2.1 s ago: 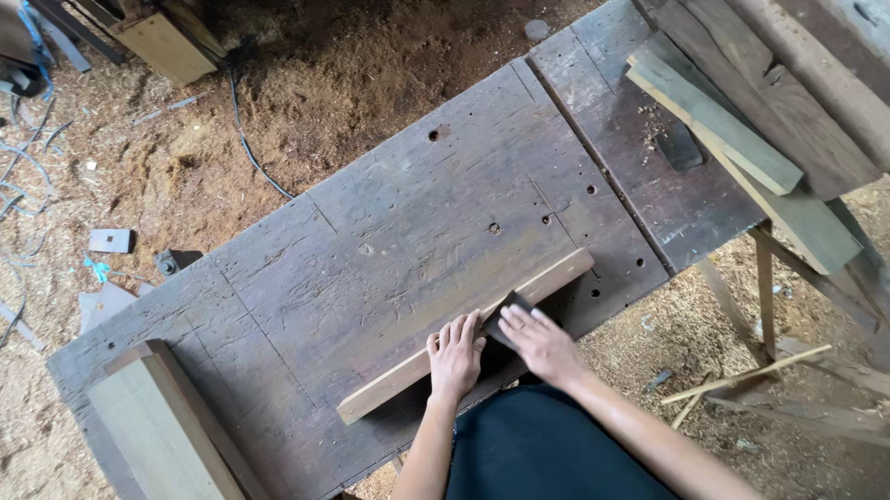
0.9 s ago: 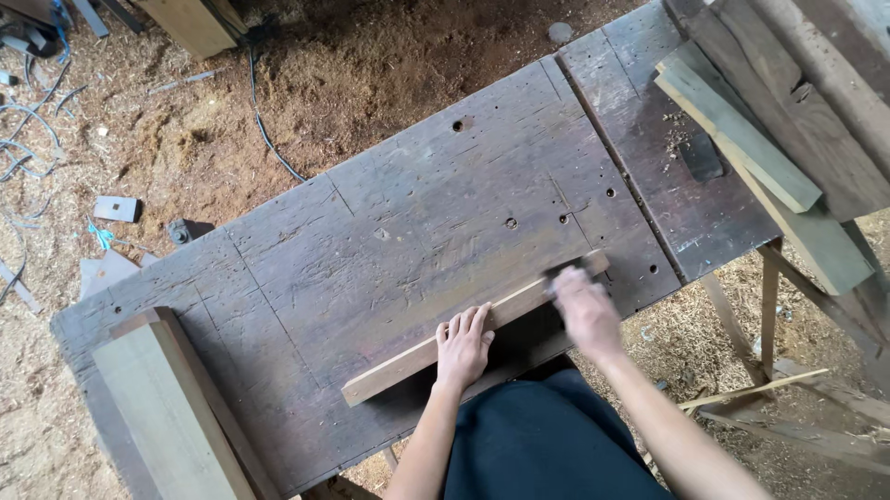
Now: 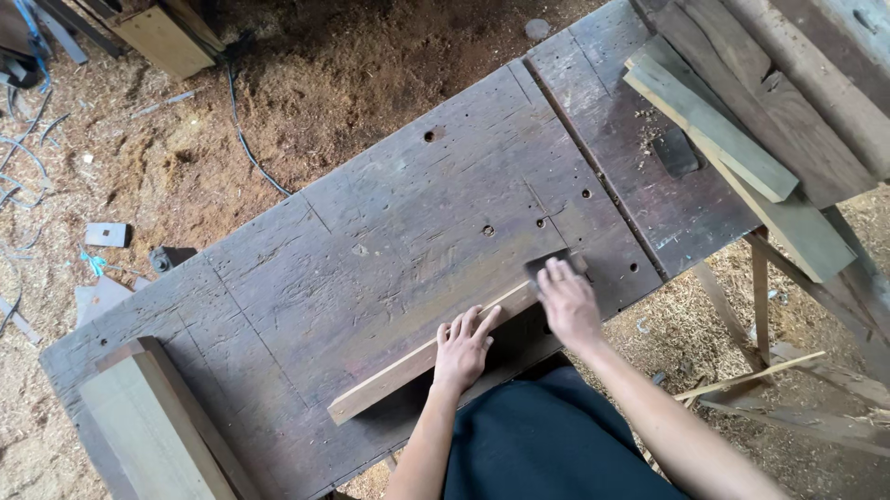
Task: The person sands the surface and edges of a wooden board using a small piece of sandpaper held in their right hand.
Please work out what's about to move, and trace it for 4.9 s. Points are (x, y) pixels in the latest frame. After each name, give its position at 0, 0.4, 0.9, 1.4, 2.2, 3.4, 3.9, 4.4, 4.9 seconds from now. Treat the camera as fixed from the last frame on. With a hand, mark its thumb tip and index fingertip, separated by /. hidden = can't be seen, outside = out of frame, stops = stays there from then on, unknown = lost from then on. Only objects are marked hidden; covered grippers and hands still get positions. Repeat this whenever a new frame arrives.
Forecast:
long narrow wooden board: (458, 339) (458, 338) (455, 337) (462, 335) (462, 323) (453, 323) stops
small dark sandpaper piece: (551, 269) (532, 289) (566, 262) (547, 280) (520, 290) (529, 267) (500, 289) (496, 294) (527, 275)
left hand: (490, 341)/(496, 307) (484, 342)/(493, 311) (481, 348)/(489, 314) (460, 357)/(454, 316) (459, 345)/(449, 311) stops
right hand: (543, 294)/(541, 272) (535, 309)/(529, 284) (557, 286)/(555, 268) (549, 305)/(544, 283) (525, 309)/(517, 289) (526, 289)/(523, 282) (501, 307)/(497, 298) (508, 309)/(500, 300) (529, 298)/(521, 285)

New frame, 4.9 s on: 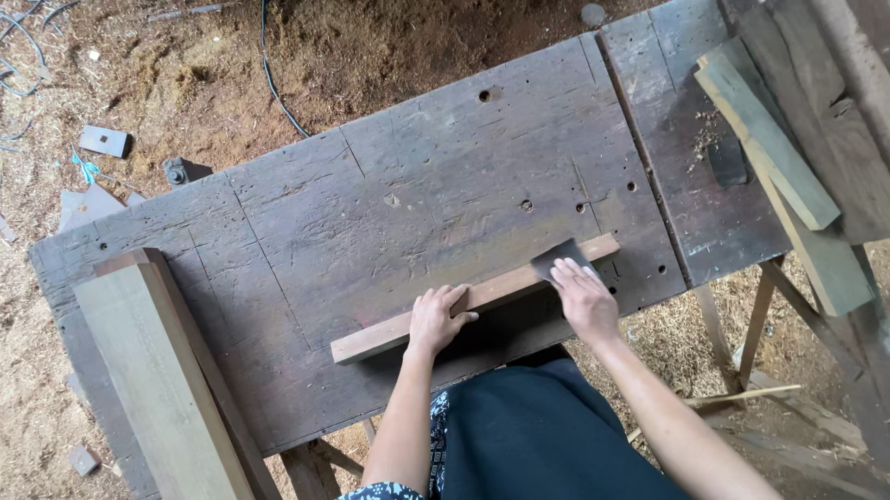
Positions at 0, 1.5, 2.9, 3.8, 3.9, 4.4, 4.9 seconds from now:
small dark sandpaper piece: (560, 262) (537, 267) (505, 283) (561, 252) (593, 241) (557, 265) (596, 243)
right hand: (558, 285)/(552, 271) (536, 290)/(531, 276) (514, 301)/(508, 288) (564, 271)/(556, 267) (587, 256)/(585, 246) (556, 290)/(549, 273) (587, 262)/(586, 253)

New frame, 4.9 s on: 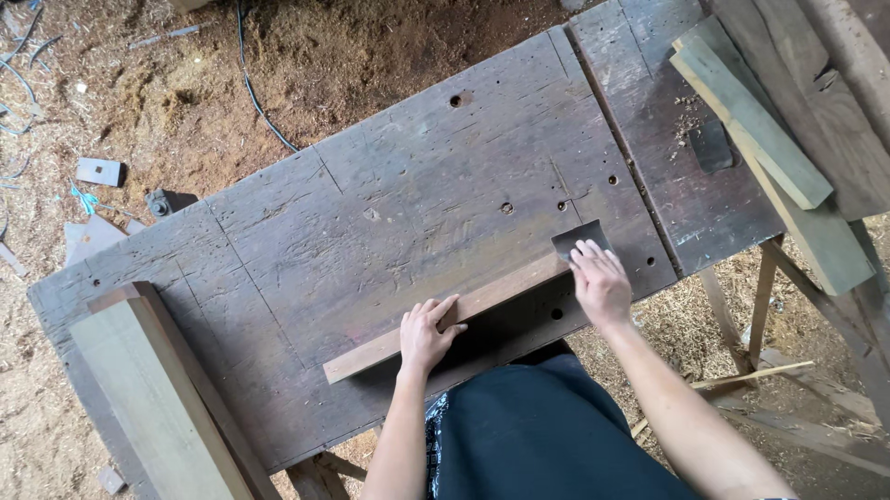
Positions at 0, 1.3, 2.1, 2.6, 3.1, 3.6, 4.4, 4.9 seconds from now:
small dark sandpaper piece: (581, 243) (593, 248) (561, 247) (549, 255) (555, 259) (570, 266) (600, 246) (569, 266)
left hand: (464, 327)/(454, 295) (464, 325)/(454, 293) (463, 328)/(452, 297) (463, 329)/(453, 298) (477, 327)/(466, 293) (486, 323)/(498, 290) (487, 323)/(502, 292) (497, 324)/(504, 291)
right hand: (574, 263)/(573, 253) (572, 264)/(571, 261) (553, 271)/(551, 259) (552, 277)/(547, 272) (552, 284)/(553, 267) (555, 282)/(562, 259) (583, 266)/(585, 243) (566, 286)/(565, 264)

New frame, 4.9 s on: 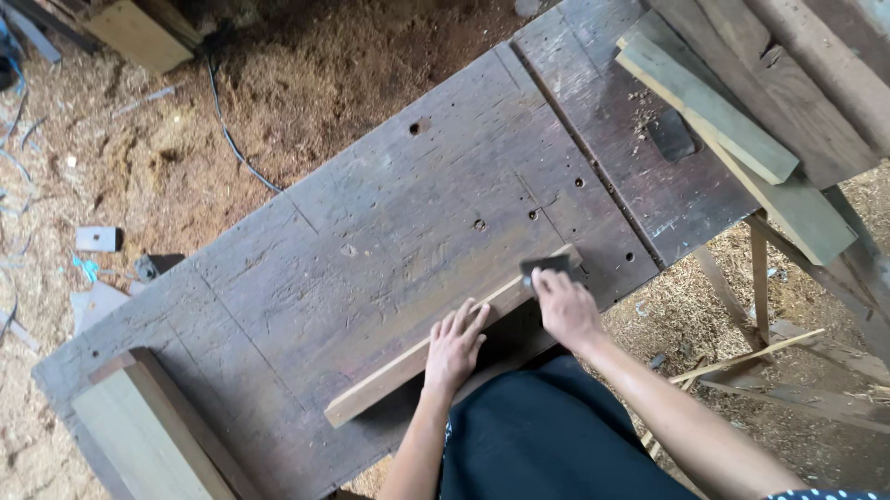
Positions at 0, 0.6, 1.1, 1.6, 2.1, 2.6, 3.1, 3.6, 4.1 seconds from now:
small dark sandpaper piece: (547, 272) (547, 277) (562, 261) (552, 277) (592, 253) (581, 283) (586, 281) (567, 263) (547, 280)
left hand: (483, 339)/(485, 305) (481, 336)/(485, 308) (483, 338)/(487, 313) (484, 340)/(488, 315) (488, 343)/(481, 311) (473, 348)/(471, 318) (489, 335)/(489, 301) (510, 315)/(521, 282) (502, 322)/(519, 285)
right hand: (546, 292)/(543, 270) (554, 289)/(541, 270) (554, 281)/(545, 266) (557, 290)/(543, 277) (574, 270)/(572, 252) (561, 281)/(565, 265) (580, 297)/(593, 268) (562, 285)/(564, 262) (559, 291)/(546, 268)

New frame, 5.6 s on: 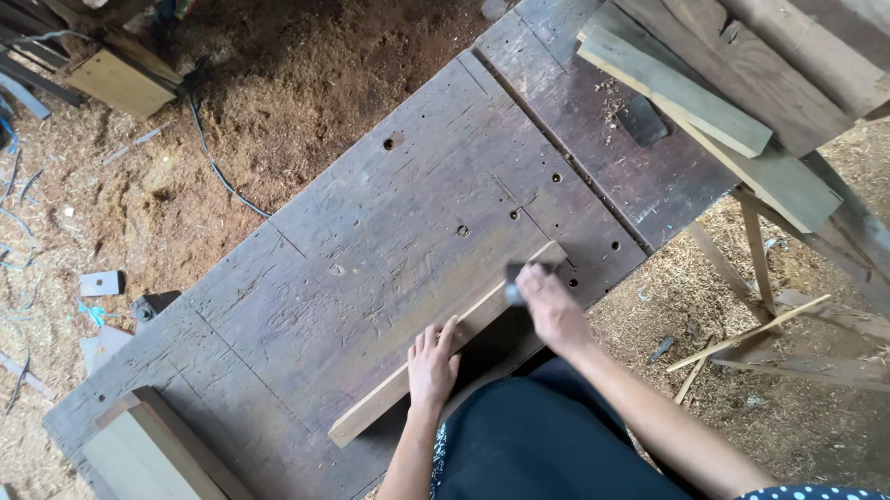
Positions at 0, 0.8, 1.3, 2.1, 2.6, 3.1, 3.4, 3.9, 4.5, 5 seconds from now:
long narrow wooden board: (448, 343) (473, 323) (481, 315) (484, 308) (484, 308) (486, 311) (485, 310) (488, 309) (493, 304) (494, 301)
small dark sandpaper piece: (527, 282) (487, 320) (494, 305) (486, 303) (486, 299) (479, 313) (488, 309) (471, 336) (471, 327) (467, 315)
left hand: (456, 359)/(452, 315) (439, 369)/(429, 337) (413, 392)/(401, 364) (421, 381)/(409, 351) (418, 383)/(409, 350) (452, 361)/(436, 330) (455, 356)/(440, 326) (450, 361)/(437, 330) (437, 369)/(416, 342) (435, 369)/(417, 342)
right hand: (530, 295)/(520, 274) (499, 328)/(485, 309) (503, 323)/(491, 301) (476, 338)/(477, 303) (487, 322)/(480, 293) (480, 334)/(464, 308) (481, 328)/(470, 302) (488, 349)/(461, 329) (474, 340)/(456, 318) (475, 327)/(459, 316)

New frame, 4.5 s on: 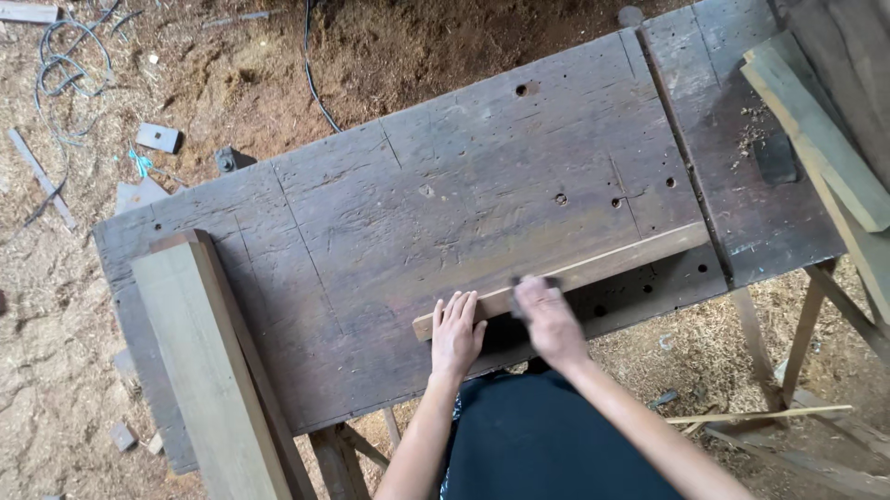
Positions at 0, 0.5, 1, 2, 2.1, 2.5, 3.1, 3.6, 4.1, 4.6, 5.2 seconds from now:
small dark sandpaper piece: (534, 294) (534, 283) (566, 278) (566, 271) (548, 275) (536, 283) (572, 271) (540, 279) (548, 280) (574, 276) (537, 287)
right hand: (533, 308)/(522, 282) (538, 296)/(526, 280) (559, 293)/(549, 288) (566, 291)/(556, 281) (546, 298)/(537, 290) (541, 295)/(533, 290) (560, 284)/(552, 280) (540, 296)/(530, 291) (556, 299)/(542, 293) (567, 291)/(555, 284) (542, 300)/(534, 297)

